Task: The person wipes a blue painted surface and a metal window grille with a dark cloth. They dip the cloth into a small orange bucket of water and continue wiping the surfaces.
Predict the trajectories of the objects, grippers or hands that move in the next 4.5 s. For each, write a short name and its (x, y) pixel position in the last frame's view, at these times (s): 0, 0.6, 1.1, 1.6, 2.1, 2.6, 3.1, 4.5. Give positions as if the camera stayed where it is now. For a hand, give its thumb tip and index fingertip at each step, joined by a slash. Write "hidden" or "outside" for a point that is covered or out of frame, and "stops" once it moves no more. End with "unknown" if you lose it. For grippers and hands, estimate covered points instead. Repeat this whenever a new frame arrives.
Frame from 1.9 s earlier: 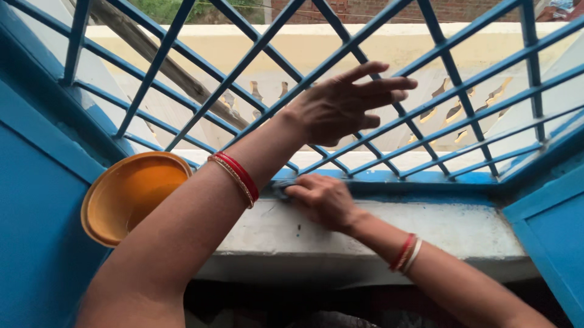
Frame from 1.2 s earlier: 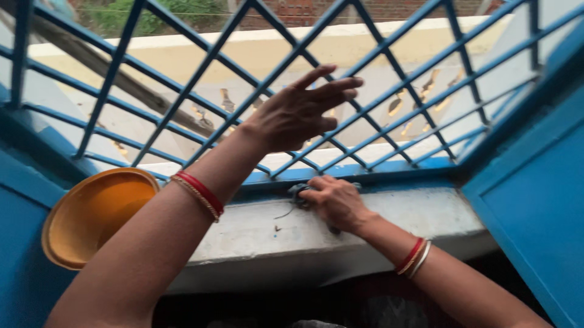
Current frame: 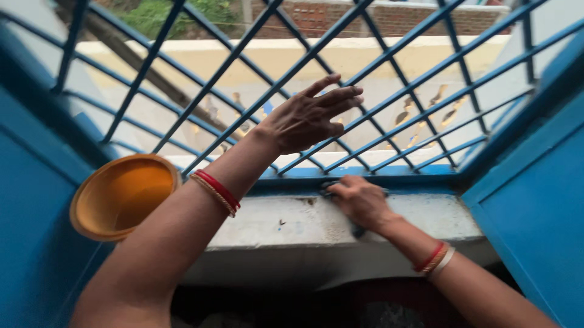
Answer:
dark cloth: (349, 200) (247, 198) (215, 199) (231, 195) (275, 211) (216, 221) (214, 211) (179, 195)
small orange bucket: (125, 197) (125, 197) (112, 227) (117, 217) (144, 232) (187, 224) (189, 221) (162, 247)
left hand: (326, 126)/(324, 133) (154, 167)/(156, 165) (115, 187)/(128, 161) (96, 172)/(109, 160) (135, 182)/(155, 178) (176, 176)/(182, 158) (161, 180)/(178, 154) (147, 185)/(148, 141)
right hand: (334, 198)/(331, 190) (222, 206)/(218, 200) (173, 212)/(170, 208) (201, 207)/(198, 203) (248, 186)/(241, 188) (191, 236)/(186, 234) (201, 210)/(194, 211) (181, 154)/(157, 150)

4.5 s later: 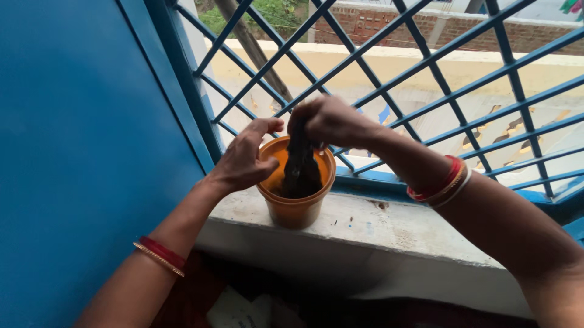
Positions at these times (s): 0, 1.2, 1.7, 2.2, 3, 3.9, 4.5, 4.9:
dark cloth: (300, 166) (300, 150) (304, 148) (301, 141) (301, 151) hidden hidden hidden
left hand: (277, 155)/(281, 121) (306, 136)/(310, 114) (300, 167)/(293, 125) (304, 143)/(295, 123) (307, 132)/(283, 117) (295, 168)/(291, 130) (284, 163)/(282, 149) (302, 146)/(297, 130)
right hand: (309, 131)/(289, 128) (296, 178)/(295, 122) (306, 157)/(305, 135) (319, 123)/(298, 134) (314, 121)/(282, 136) (294, 172)/(298, 162) (299, 164)/(307, 158) (306, 160)/(312, 153)

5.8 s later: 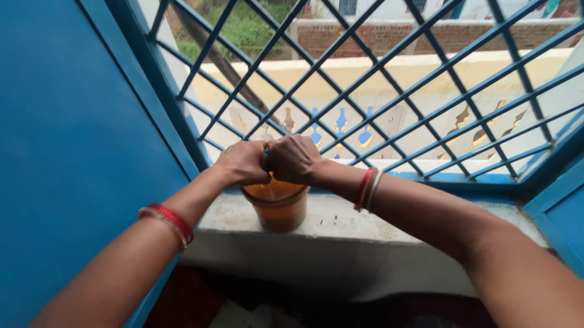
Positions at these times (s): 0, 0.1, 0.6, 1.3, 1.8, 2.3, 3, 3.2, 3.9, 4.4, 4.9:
dark cloth: (267, 158) (267, 144) (303, 16) outside outside outside hidden hidden outside outside outside
left hand: (261, 174)/(260, 160) (265, 164)/(265, 135) (281, 3)/outside outside outside outside outside outside outside outside unknown
right hand: (275, 166)/(277, 155) (277, 151)/(280, 133) (307, 18)/(320, 24) outside outside unknown

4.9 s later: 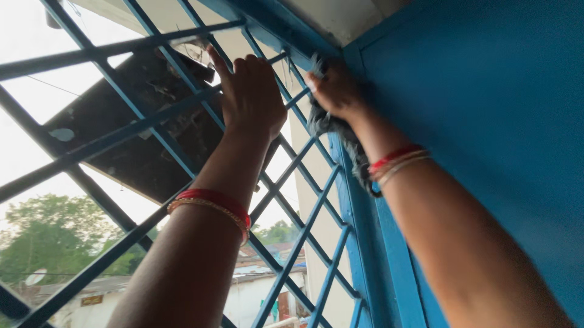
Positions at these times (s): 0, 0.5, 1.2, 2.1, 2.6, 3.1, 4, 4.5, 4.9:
dark cloth: (333, 123) (336, 197) (340, 251) (331, 228) (370, 216) (345, 143) (338, 180) (354, 225) (352, 224)
left hand: (268, 101)/(253, 71) (267, 112)/(249, 76) (317, 193)/(322, 173) (331, 161)/(327, 141) (300, 152)/(310, 118) (296, 150)/(282, 130) (288, 140)/(278, 113) (291, 138)/(276, 130) (279, 140)/(268, 122)
right hand: (308, 74)/(323, 72) (320, 145)/(324, 133) (348, 197)/(350, 192) (369, 181)/(382, 139) (339, 155)/(357, 135) (333, 76)/(333, 79) (325, 110)/(334, 96) (325, 148)/(330, 146) (329, 141)/(341, 146)

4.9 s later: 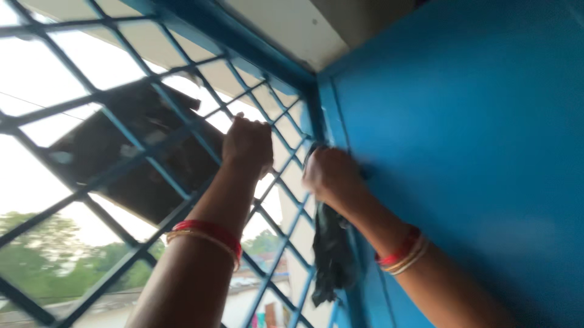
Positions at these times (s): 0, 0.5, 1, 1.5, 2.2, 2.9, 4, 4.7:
dark cloth: (331, 237) (289, 145) (297, 143) (309, 168) (309, 188) (320, 234) (289, 194) (292, 222)
left hand: (266, 161)/(256, 145) (270, 167)/(262, 157) (277, 168)/(270, 136) (277, 165)/(272, 133) (280, 169)/(265, 133) (277, 177)/(261, 130) (263, 161)/(248, 155) (255, 176)/(244, 163)
right hand: (311, 162)/(321, 167) (256, 78)/(267, 61) (293, 92)/(299, 82) (305, 114)/(311, 111) (308, 140)/(320, 133) (320, 186)/(324, 179) (275, 120)/(274, 106) (269, 153)/(263, 133)

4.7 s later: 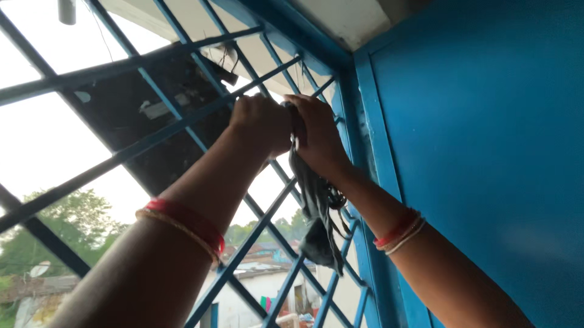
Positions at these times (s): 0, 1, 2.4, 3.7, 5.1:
dark cloth: (318, 200) (325, 197) (343, 207) (321, 228) (358, 144)
left hand: (278, 149)/(266, 134) (263, 143)/(261, 134) (270, 139)/(268, 142) (279, 132)/(264, 136) (281, 141)/(266, 139)
right hand: (294, 124)/(287, 100) (301, 121)/(303, 93) (329, 132)/(327, 101) (300, 148)/(304, 132) (360, 68)/(376, 60)

